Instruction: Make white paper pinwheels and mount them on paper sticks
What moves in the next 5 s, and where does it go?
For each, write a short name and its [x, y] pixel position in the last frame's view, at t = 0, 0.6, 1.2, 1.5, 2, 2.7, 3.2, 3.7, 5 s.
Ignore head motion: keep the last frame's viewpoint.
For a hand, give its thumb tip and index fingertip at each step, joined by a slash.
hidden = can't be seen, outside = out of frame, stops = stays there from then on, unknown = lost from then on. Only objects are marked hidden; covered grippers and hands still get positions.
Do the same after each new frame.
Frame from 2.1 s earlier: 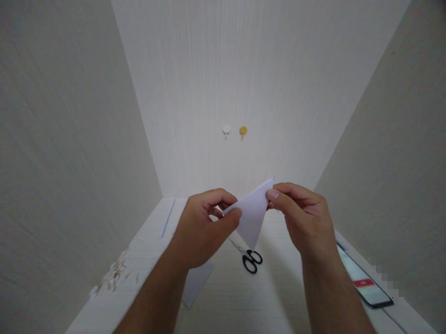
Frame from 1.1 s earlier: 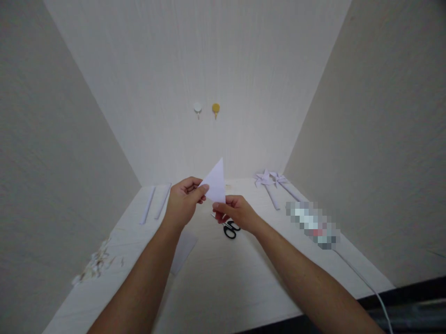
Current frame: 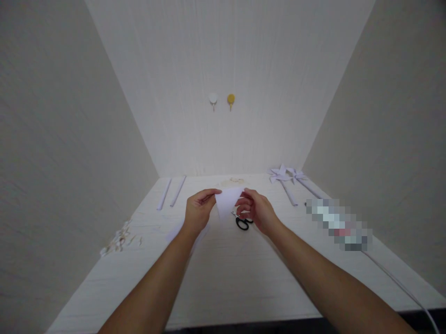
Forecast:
folded white paper triangle: [227, 199] [225, 204] [223, 196] [225, 196] [228, 192] [232, 192] [224, 189] [222, 194] [202, 151]
black-handled scissors: [241, 220] [241, 220] [241, 220] [241, 220] [241, 220] [241, 220] [241, 220] [241, 220] [247, 187]
left hand: [219, 196]/[221, 193] [222, 198]/[217, 193] [227, 202]/[221, 198] [229, 205]/[226, 208] [220, 195]/[217, 200] [229, 202]/[226, 208] [226, 200]/[224, 206] [229, 203]/[225, 211] [217, 163]/[213, 166]
right hand: [243, 189]/[239, 198] [238, 199]/[239, 204] [238, 196]/[238, 203] [235, 201]/[238, 203] [232, 203]/[237, 208] [229, 206]/[233, 210] [229, 206]/[235, 211] [228, 209]/[232, 213] [240, 193]/[248, 192]

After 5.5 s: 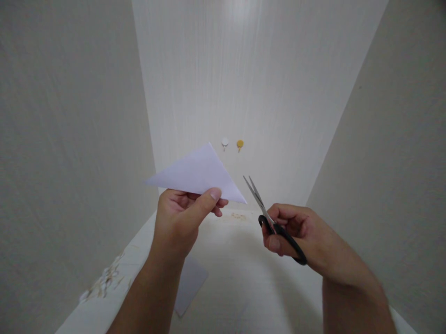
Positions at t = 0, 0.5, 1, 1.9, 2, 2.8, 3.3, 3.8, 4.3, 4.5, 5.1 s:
folded white paper triangle: [202, 174] [193, 170] [193, 173] [192, 173] [193, 173] [197, 177] [202, 179] [207, 181] [213, 200] [213, 222] [236, 248]
black-handled scissors: [272, 225] [269, 229] [270, 231] [265, 227] [266, 227] [260, 224] [256, 223] [253, 221] [242, 248] [240, 270] [247, 286]
left hand: [220, 189]/[216, 193] [216, 187]/[217, 192] [220, 188]/[218, 192] [218, 186]/[217, 210] [218, 186]/[217, 209] [221, 190]/[218, 211] [224, 191]/[219, 217] [227, 194]/[219, 218] [227, 209]/[222, 219] [225, 231]/[220, 243] [242, 261]/[231, 274]
right hand: [260, 247]/[271, 239] [259, 259]/[269, 242] [254, 264]/[270, 244] [253, 261]/[271, 241] [253, 260]/[271, 240] [250, 256]/[270, 240] [247, 254]/[266, 240] [246, 255]/[268, 240] [238, 251]/[251, 246] [244, 276]/[250, 269] [252, 234]/[249, 237]

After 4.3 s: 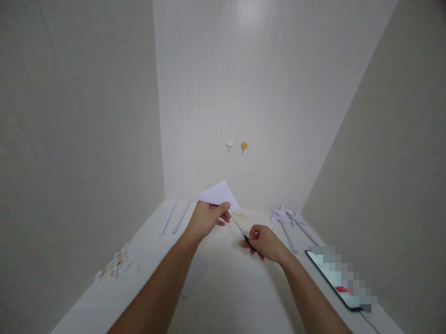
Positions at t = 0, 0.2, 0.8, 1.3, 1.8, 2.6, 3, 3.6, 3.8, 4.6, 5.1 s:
folded white paper triangle: [220, 195] [218, 215] [238, 239] [239, 238] [236, 237] [230, 234] [231, 238] [231, 241] [229, 243] [229, 244] [225, 248]
black-handled scissors: [245, 238] [243, 255] [244, 265] stops
left hand: [233, 204]/[228, 212] [229, 223]/[224, 234] [244, 250]/[232, 262] [240, 239]/[235, 245] [238, 242]/[232, 226] [230, 236]/[226, 234] [229, 238]/[226, 235] [228, 241]/[224, 234] [226, 246]/[226, 234] [233, 247]/[233, 247] [228, 241]/[220, 246]
right hand: [239, 243]/[251, 239] [243, 266]/[249, 260] [253, 228]/[249, 231] [246, 242]/[244, 239] [242, 245]/[239, 242] [243, 241]/[240, 239] [246, 238]/[241, 237] [239, 248]/[235, 248] [237, 253]/[233, 254] [236, 250]/[238, 253] [233, 257]/[233, 260]

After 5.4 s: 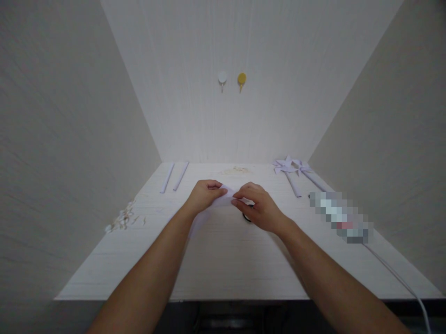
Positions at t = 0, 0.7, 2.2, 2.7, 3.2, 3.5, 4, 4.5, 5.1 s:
folded white paper triangle: [225, 197] [229, 203] [257, 112] [261, 117] [256, 116] [250, 111] [236, 101] [242, 111] [251, 117]
left hand: [229, 191]/[226, 191] [229, 194]/[233, 197] [243, 106]/[244, 121] [242, 114]/[247, 125] [240, 110]/[241, 126] [232, 105]/[233, 119] [218, 97]/[218, 110] [228, 107]/[226, 120] [235, 112]/[233, 128]
right hand: [232, 201]/[232, 203] [238, 195]/[241, 201] [266, 97]/[262, 111] [298, 87]/[289, 120] [258, 114]/[246, 121] [242, 127]/[239, 139] [234, 146]/[239, 157] [241, 133]/[239, 138] [263, 106]/[254, 126]

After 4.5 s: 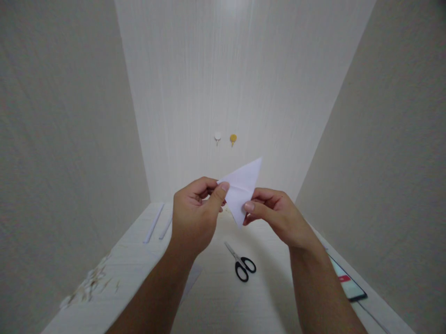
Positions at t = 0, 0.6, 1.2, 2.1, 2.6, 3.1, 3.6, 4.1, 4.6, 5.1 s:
folded white paper triangle: [240, 187] [247, 193] [250, 199] [237, 183] [236, 180] [245, 187] [243, 199] [234, 194] [222, 189] [233, 199]
left hand: [228, 184]/[226, 193] [234, 188]/[232, 200] [241, 196]/[236, 206] [225, 182]/[221, 191] [221, 180]/[218, 189] [232, 186]/[231, 192] [220, 194]/[233, 188] [232, 191]/[228, 196] [226, 189]/[219, 200] [236, 198]/[233, 203]
right hand: [240, 208]/[236, 207] [256, 185]/[249, 198] [269, 179]/[267, 184] [231, 209]/[232, 220] [231, 220]/[237, 230] [248, 194]/[251, 200] [251, 195]/[253, 190] [242, 199]/[242, 208] [239, 207]/[242, 218] [241, 200]/[242, 207]

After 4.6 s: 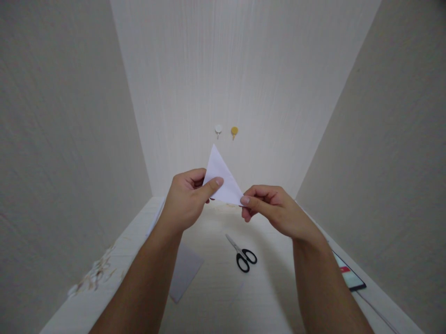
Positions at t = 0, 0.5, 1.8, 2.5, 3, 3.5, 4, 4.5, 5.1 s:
folded white paper triangle: [221, 181] [233, 190] [235, 212] [229, 236] [230, 240] [233, 240] [232, 236] [233, 245] [231, 256]
left hand: [225, 180]/[218, 192] [236, 190]/[232, 195] [238, 195]/[234, 197] [221, 230]/[218, 234] [221, 233]/[219, 236] [222, 231]/[216, 240] [219, 240]/[223, 230] [229, 241]/[227, 245] [237, 254]/[225, 262]
right hand: [239, 198]/[242, 210] [241, 191]/[242, 199] [236, 198]/[237, 207] [236, 225]/[234, 227] [240, 226]/[239, 229] unknown

